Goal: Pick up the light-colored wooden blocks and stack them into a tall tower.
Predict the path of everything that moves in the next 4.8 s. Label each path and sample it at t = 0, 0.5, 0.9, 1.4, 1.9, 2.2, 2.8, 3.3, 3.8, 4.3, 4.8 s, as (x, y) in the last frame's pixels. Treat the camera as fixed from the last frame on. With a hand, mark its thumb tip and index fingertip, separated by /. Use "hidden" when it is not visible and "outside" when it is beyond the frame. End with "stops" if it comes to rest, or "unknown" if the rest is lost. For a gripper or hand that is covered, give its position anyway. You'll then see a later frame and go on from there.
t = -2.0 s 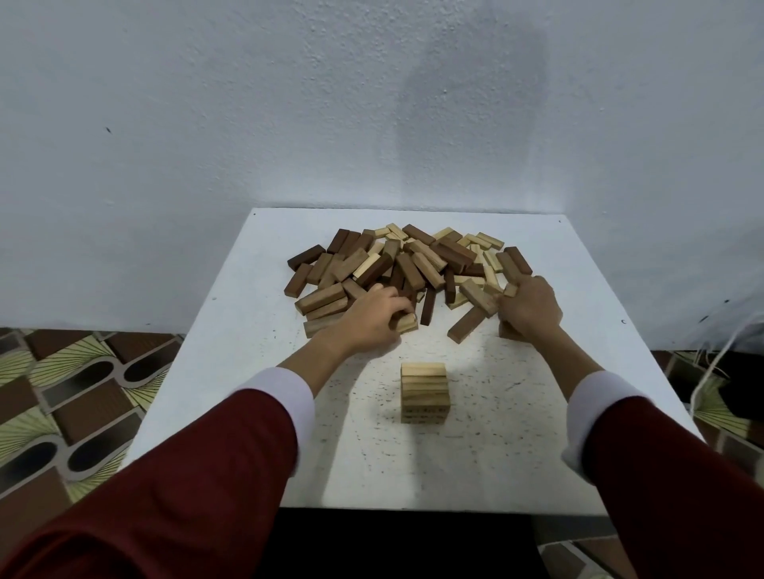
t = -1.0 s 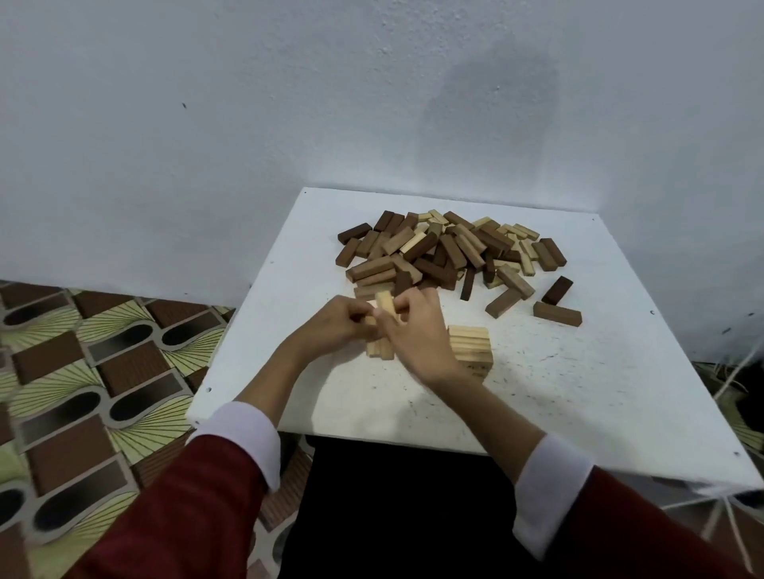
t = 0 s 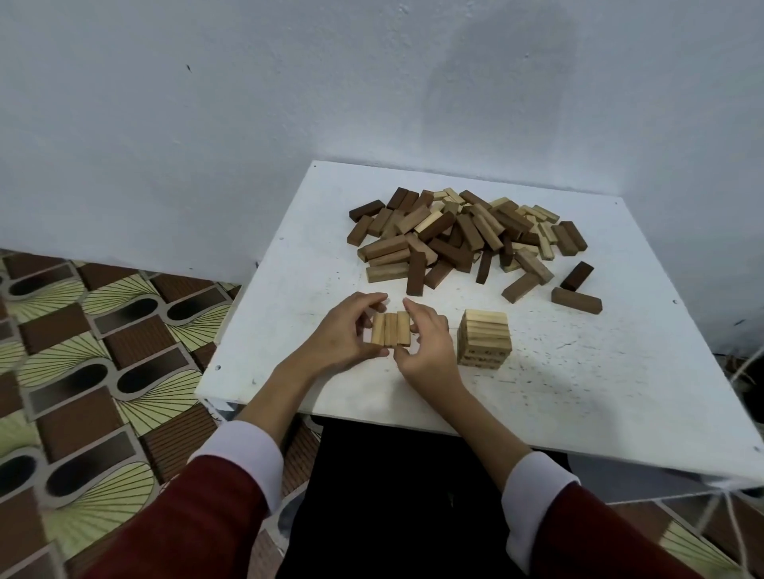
set of three light wooden blocks: (390, 330) (393, 333) (392, 334) (401, 316) (491, 320) stops
left hand: (388, 352)/(387, 297) (391, 353)/(394, 296) (390, 355)/(395, 301) (397, 341)/(401, 269) (489, 343)/(489, 273) (491, 348)/(488, 280) (492, 348)/(482, 282) (491, 348)/(483, 282) (454, 297)/(469, 288) (465, 324)/(465, 301) (463, 324)/(459, 297)
right hand: (397, 348)/(405, 302) (395, 352)/(401, 297) (395, 353)/(401, 297) (408, 331)/(409, 267) (486, 341)/(499, 272) (489, 342)/(499, 280) (487, 348)/(500, 285) (489, 347)/(497, 284) (539, 304)/(514, 290) (540, 327)/(505, 299) (542, 328)/(506, 298)

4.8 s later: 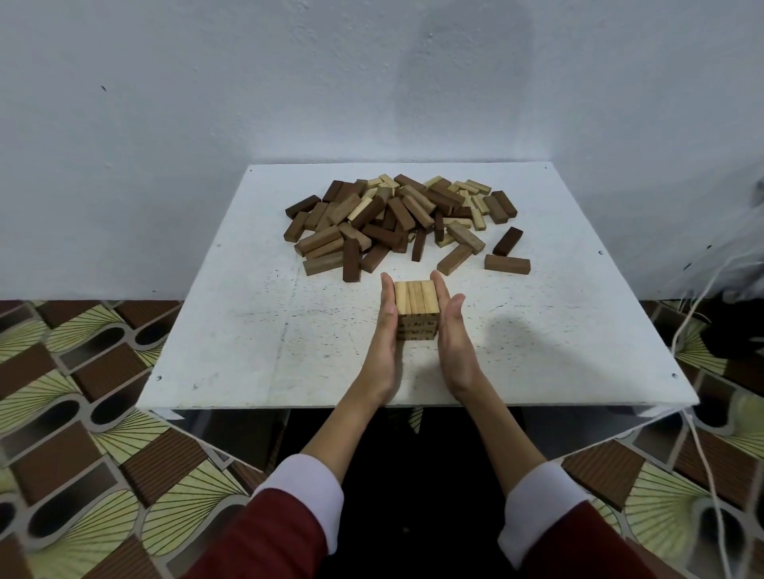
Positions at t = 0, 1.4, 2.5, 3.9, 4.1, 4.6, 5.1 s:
left hand: (389, 300)/(387, 275) (389, 303)/(393, 279) (400, 321)/(390, 276) (352, 239)/(362, 235) (379, 240)/(390, 228) (343, 212)/(349, 199) (351, 204)/(357, 206)
right hand: (451, 291)/(431, 270) (446, 292)/(434, 272) (431, 317)/(434, 276) (445, 228)/(427, 221) (416, 232)/(403, 233) (413, 230)/(417, 223) (423, 223)/(427, 213)

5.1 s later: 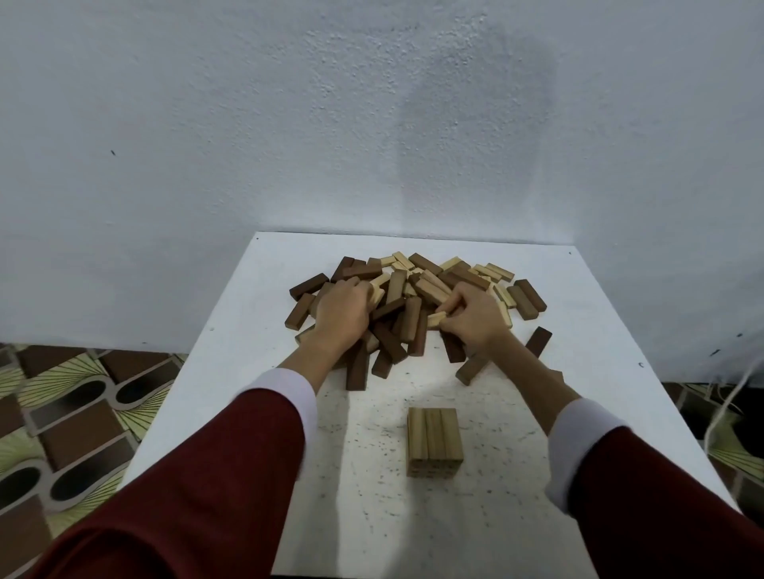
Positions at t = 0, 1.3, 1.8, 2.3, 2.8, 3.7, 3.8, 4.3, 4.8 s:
set of three light wooden blocks: (377, 295) (397, 282) (380, 323) (315, 426) (320, 426) (322, 432) (323, 430) (321, 436) (323, 441)
left hand: (362, 292)/(368, 293) (407, 285)/(399, 276) (383, 331)/(383, 322) (314, 431)/(317, 408) (313, 424)/(314, 397) (290, 429)/(300, 393) (292, 429)/(301, 390) (314, 459)/(318, 388) (315, 466)/(324, 396)
right hand: (442, 323)/(447, 313) (445, 275)/(454, 276) (383, 319)/(398, 323) (336, 418)/(320, 393) (342, 415)/(331, 401) (358, 424)/(346, 401) (358, 427)/(346, 400) (339, 453)/(333, 395) (332, 454)/(331, 398)

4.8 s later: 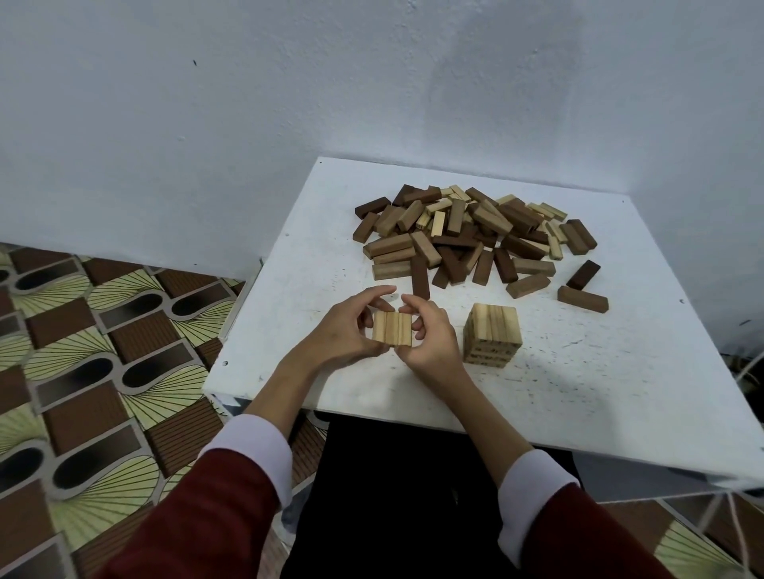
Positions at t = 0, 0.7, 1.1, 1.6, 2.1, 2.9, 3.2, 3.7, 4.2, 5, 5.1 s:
set of three light wooden blocks: (393, 328) (393, 328) (393, 329) (391, 326) (390, 324) (387, 326) (386, 326) (387, 326) (391, 298) (504, 315) (503, 317)
left hand: (385, 347)/(395, 292) (389, 348)/(391, 284) (389, 346)/(392, 285) (387, 344)/(382, 280) (399, 348)/(389, 282) (385, 348)/(387, 285) (383, 349)/(387, 285) (384, 349)/(385, 286) (394, 317)/(385, 257) (507, 341)/(504, 253) (506, 342)/(503, 259)
right hand: (400, 340)/(401, 295) (395, 345)/(399, 294) (394, 344)/(398, 295) (411, 341)/(403, 296) (400, 343)/(403, 301) (405, 342)/(409, 297) (406, 342)/(406, 300) (402, 343)/(406, 301) (398, 312)/(407, 261) (506, 339)/(508, 273) (504, 341)/(506, 276)

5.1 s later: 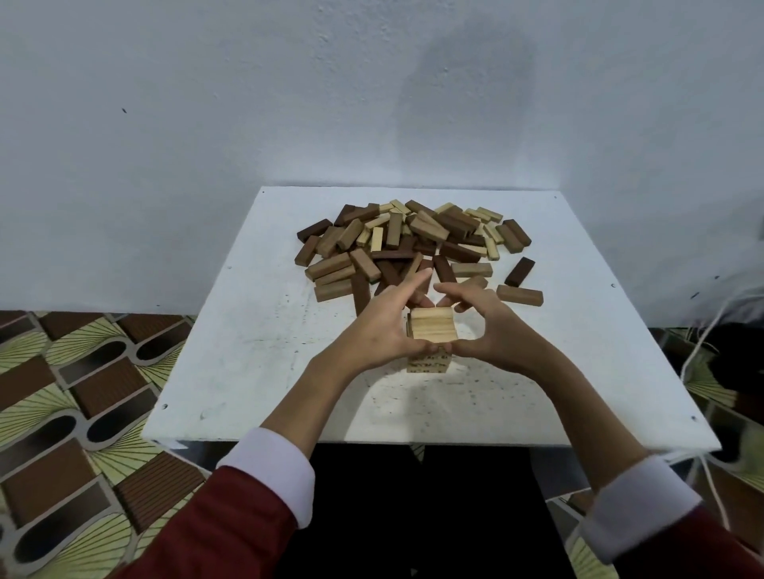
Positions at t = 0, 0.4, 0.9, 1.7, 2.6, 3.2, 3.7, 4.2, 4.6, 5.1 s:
left hand: (438, 348)/(428, 267) (436, 356)/(424, 274) (443, 351)/(423, 275) (402, 318)/(413, 298) (425, 340)/(412, 298) (418, 340)/(411, 300) (407, 325)/(434, 310) (402, 329)/(405, 303) (368, 289)/(368, 272) (356, 237)/(369, 237)
right hand: (438, 347)/(432, 284) (434, 351)/(429, 286) (431, 351)/(430, 286) (471, 322)/(449, 298) (438, 343)/(447, 300) (441, 342)/(447, 300) (475, 323)/(448, 304) (473, 323)/(448, 306) (475, 295)/(461, 282) (405, 234)/(385, 233)

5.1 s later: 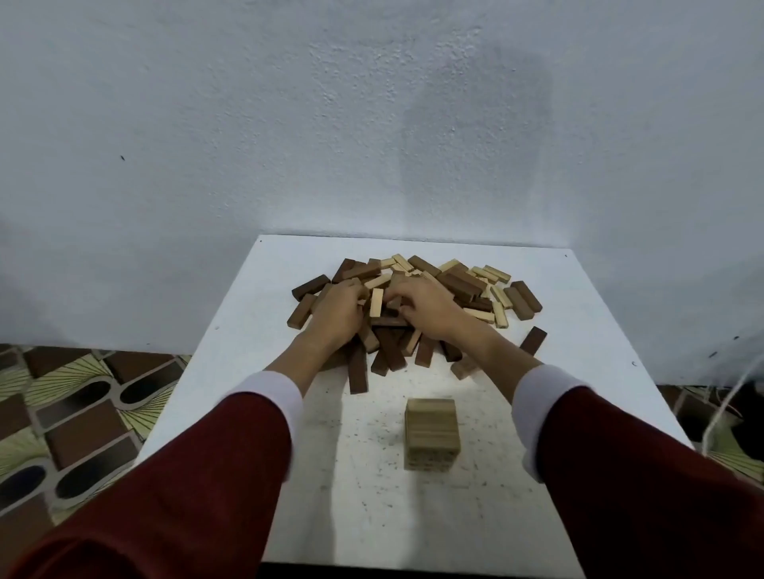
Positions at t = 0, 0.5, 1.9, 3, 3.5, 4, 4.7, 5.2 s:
set of three light wooden blocks: hidden (371, 284) (344, 331) (308, 435) (306, 440) (307, 448) stops
left hand: (354, 303)/(368, 301) (365, 289)/(361, 294) (343, 336)/(338, 337) (298, 408)/(278, 413) (305, 445)/(300, 388) (307, 473)/(303, 396) stops
right hand: (407, 302)/(385, 298) (383, 298)/(375, 291) (345, 326)/(351, 326) (331, 432)/(325, 421) (306, 472)/(319, 398) (311, 471)/(314, 404) (310, 471)/(319, 396) (310, 470)/(313, 400)

